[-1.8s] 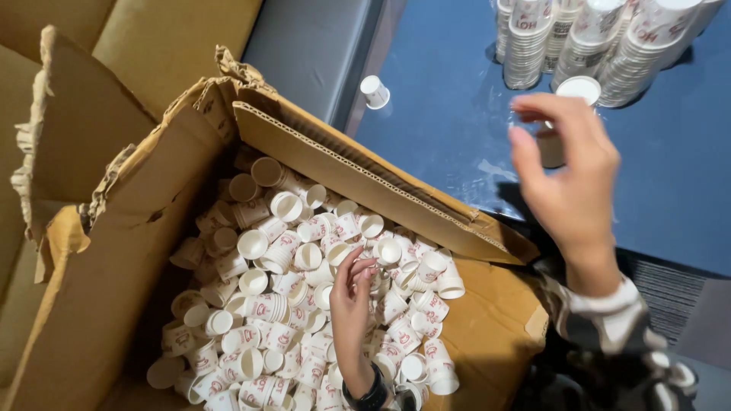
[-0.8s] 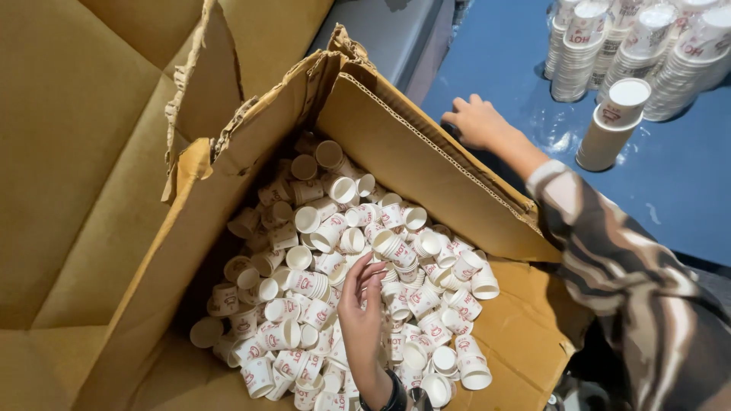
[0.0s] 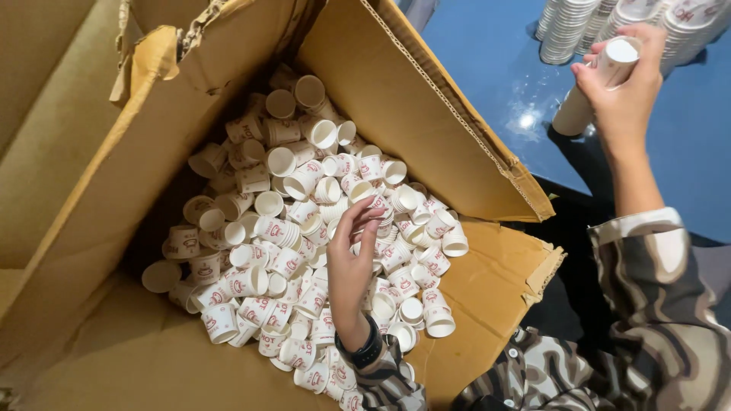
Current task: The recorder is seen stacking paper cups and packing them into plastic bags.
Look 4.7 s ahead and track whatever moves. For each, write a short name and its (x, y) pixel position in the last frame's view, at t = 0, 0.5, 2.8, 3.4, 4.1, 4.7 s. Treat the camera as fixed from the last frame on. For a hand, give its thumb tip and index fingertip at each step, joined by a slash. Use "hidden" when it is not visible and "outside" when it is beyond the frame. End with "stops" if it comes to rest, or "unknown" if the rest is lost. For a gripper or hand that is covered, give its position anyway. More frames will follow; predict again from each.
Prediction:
bunch of clear plastic bags: hidden hidden hidden (267, 231) (312, 237) (333, 232)
clear plastic sleeve bag: hidden hidden hidden hidden (462, 240) (582, 176)
left hand: (375, 222)/(373, 201) (363, 223)/(362, 205) (481, 250)/(497, 242) (524, 400)/(544, 385) (363, 264)/(342, 239) (521, 265)/(491, 222)
right hand: (577, 77)/(615, 43) (573, 139)/(613, 104) unknown

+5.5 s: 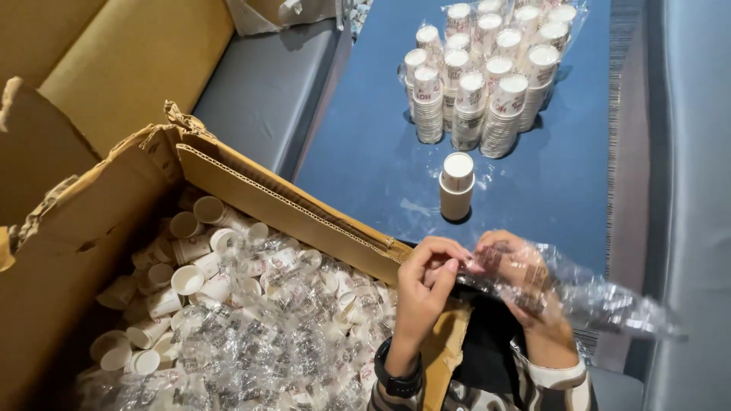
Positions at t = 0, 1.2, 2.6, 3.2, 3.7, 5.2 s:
tall stack of paper cups: (456, 193) (456, 193) (519, 191) (485, 224) (466, 203) (464, 167)
clear plastic sleeve bag: (565, 291) (498, 148) (527, 185) (485, 220) (466, 204) (464, 167)
left hand: (455, 263)/(463, 254) (444, 183)/(440, 188) (375, 208)/(374, 197) (507, 232)/(485, 185) (474, 214)/(470, 177) (410, 225)/(406, 208)
right hand: (499, 266)/(488, 240) (483, 185)/(485, 173) (594, 173)/(592, 164) (525, 218)/(511, 201) (492, 231)/(477, 201) (445, 190)/(474, 156)

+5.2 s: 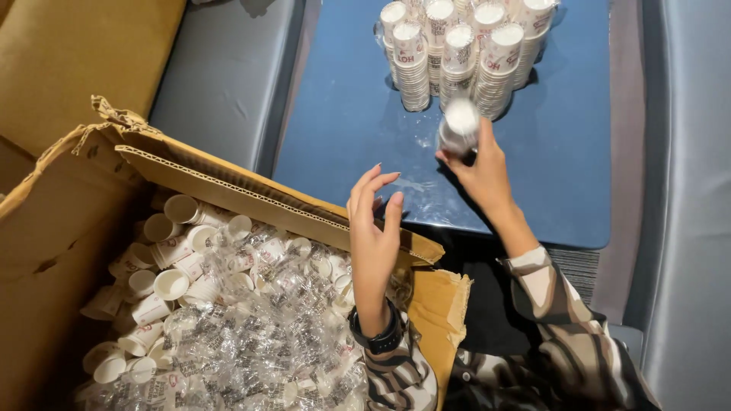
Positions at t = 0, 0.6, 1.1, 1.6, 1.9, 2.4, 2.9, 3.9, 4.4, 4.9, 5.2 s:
tall stack of paper cups: (458, 129) (414, 139) stops
clear plastic sleeve bag: (458, 129) (414, 139) stops
white paper cup with red print: hidden hidden hidden hidden (331, 290) (290, 319) (208, 354) (286, 329) (309, 332) (282, 316) (286, 318)
white paper cup with red print: hidden hidden hidden hidden hidden hidden hidden (326, 303) (328, 305) (324, 319) (339, 300)
left hand: (401, 197)/(396, 178) (330, 278)/(321, 256) (252, 324)/(248, 311) (283, 303)/(282, 292) (273, 306)/(268, 292) (311, 335)/(261, 289) (221, 332)/(189, 320) (303, 330)/(255, 291) (332, 340)/(293, 290) (291, 318)/(260, 286) (310, 326)/(278, 297)
right hand: (437, 156)/(469, 116) (447, 160)/(452, 160) (359, 319)/(346, 310) (342, 295)/(337, 290) (348, 283)/(353, 279) (307, 294)/(314, 284) (348, 315)/(333, 296) (317, 317)/(321, 270) (325, 317)/(323, 280) (319, 340)/(309, 285) (331, 322)/(339, 280)

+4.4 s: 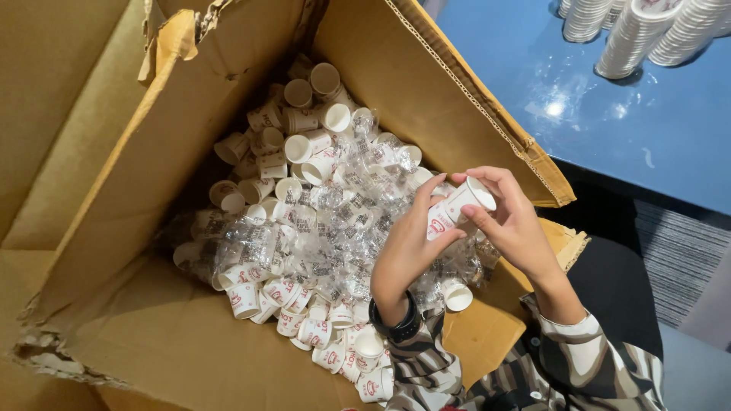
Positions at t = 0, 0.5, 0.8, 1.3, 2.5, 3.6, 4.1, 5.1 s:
white paper cup with red print: (442, 220) (438, 186) (439, 191) (456, 192) (522, 179) (504, 178) (492, 187) (486, 193)
white paper cup with red print: (471, 199) (465, 210) (477, 200) (483, 201) (524, 187) (507, 185) (498, 190) (491, 193)
short stack of paper cups: hidden hidden hidden hidden hidden (427, 237) (439, 221) (417, 188)
left hand: (464, 234)/(437, 175) (447, 192)/(426, 151) (462, 205)/(438, 168) (465, 218)/(457, 172) (466, 205)/(448, 191) (412, 183)/(399, 168) (437, 236)/(436, 205) (414, 207)/(395, 182)
right hand: (467, 208)/(471, 174) (450, 230)/(462, 171) (461, 220)/(482, 181) (466, 224)/(482, 187) (545, 172)/(531, 165) (519, 174)/(514, 162) (497, 186)/(497, 174) (480, 199)/(477, 179)

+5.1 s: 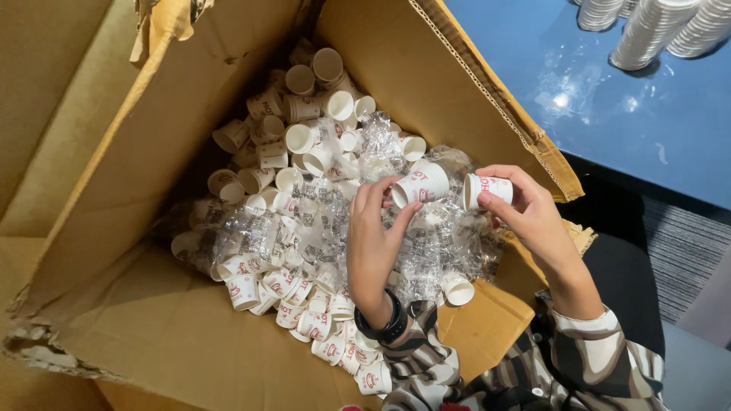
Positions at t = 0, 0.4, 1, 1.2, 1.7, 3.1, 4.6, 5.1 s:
white paper cup with red print: (488, 192) (489, 191) (488, 193) (488, 193) (491, 203) (412, 192) (408, 195) (406, 194)
white paper cup with red print: (492, 192) (494, 191) (492, 193) (492, 193) (494, 205) (416, 186) hidden hidden
short stack of paper cups: (419, 185) (403, 183) (413, 183) (430, 187) (462, 190) (406, 197) (401, 198) (398, 199)
white paper cup with red print: hidden hidden hidden hidden hidden (451, 223) (415, 186) (412, 186)
left hand: (415, 204)/(396, 178) (407, 194)/(378, 176) (419, 200)/(387, 175) (434, 204)/(403, 176) (469, 205)/(456, 162) (429, 200)/(408, 165) (430, 195)/(403, 166) (427, 193)/(399, 164)
right hand: (482, 198)/(479, 177) (487, 193)/(483, 177) (486, 194)/(480, 180) (489, 193)/(481, 180) (488, 199)/(473, 183) (447, 235)/(463, 196) (433, 211)/(436, 194) (437, 240)/(440, 203)

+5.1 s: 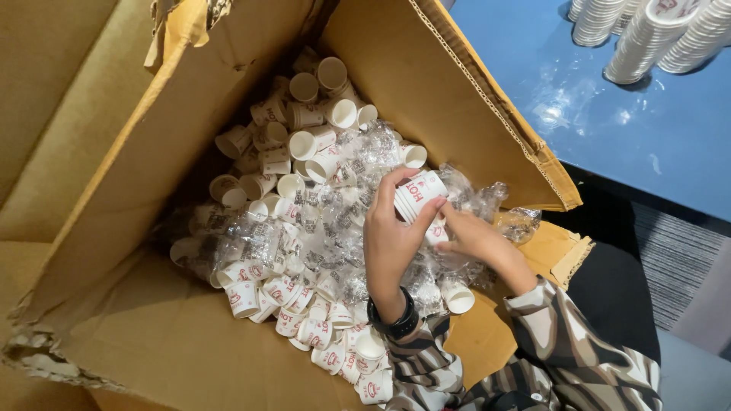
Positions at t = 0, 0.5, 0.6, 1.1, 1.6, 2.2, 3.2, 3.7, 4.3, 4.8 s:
white paper cup with red print: (417, 200) (420, 211) (427, 216) (393, 192) (388, 193) (390, 199) (393, 195) (399, 192) (431, 205) (405, 202)
short stack of paper cups: (411, 205) (414, 214) (422, 218) (390, 199) (384, 200) (386, 206) (390, 203) (395, 200) (424, 208) (402, 209)
white paper cup with red print: (424, 192) (429, 205) (435, 211) hidden hidden hidden hidden hidden hidden hidden
few nested paper cups: (437, 231) (475, 194) (462, 202) (400, 174) (394, 176) (398, 183) (397, 184) (402, 182) (443, 198) (411, 192)
white paper cup with red print: hidden hidden hidden (430, 189) (430, 187) (449, 187) (406, 167) (410, 168) (454, 192) (416, 182)
white paper cup with red print: hidden hidden hidden hidden hidden hidden (437, 191) (462, 184) (480, 178) (424, 169)
left hand: (438, 200)/(410, 170) (443, 224)/(419, 183) (454, 231)/(433, 184) (421, 190)/(394, 161) (412, 190)/(384, 163) (414, 196)/(386, 169) (423, 189)/(399, 163) (424, 186)/(398, 159) (463, 216)/(436, 176) (441, 201)/(415, 169)
right hand: (442, 246)/(444, 209) (485, 201)/(483, 175) (483, 203)/(477, 180) (426, 186)/(425, 171) (441, 185)/(435, 160) (448, 200)/(458, 173) (453, 199)/(455, 165) (458, 191)/(471, 167) (481, 185)/(481, 149) (458, 169)/(445, 150)

